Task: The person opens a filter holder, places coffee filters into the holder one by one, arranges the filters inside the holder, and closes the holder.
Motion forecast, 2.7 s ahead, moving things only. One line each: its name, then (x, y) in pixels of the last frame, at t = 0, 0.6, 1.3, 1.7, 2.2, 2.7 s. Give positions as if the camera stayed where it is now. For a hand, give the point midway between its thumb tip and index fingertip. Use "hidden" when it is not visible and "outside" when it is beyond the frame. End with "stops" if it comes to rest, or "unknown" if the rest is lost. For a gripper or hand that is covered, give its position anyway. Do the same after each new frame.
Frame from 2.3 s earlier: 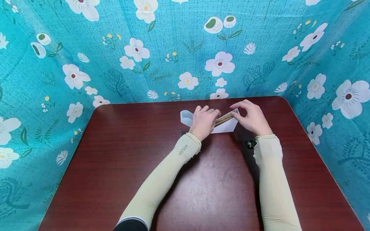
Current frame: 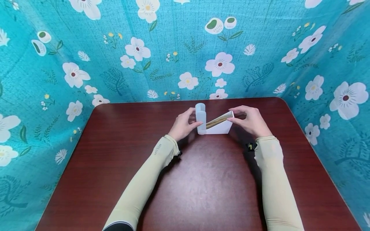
white plastic filter holder with hinged lid: (214, 125) (214, 124) (216, 124) (215, 124) (208, 125) (196, 126)
left hand: (204, 117) (214, 118) (218, 120) (215, 121) (202, 127) (190, 129)
right hand: (232, 115) (228, 116) (227, 115) (227, 115) (221, 117) (209, 117)

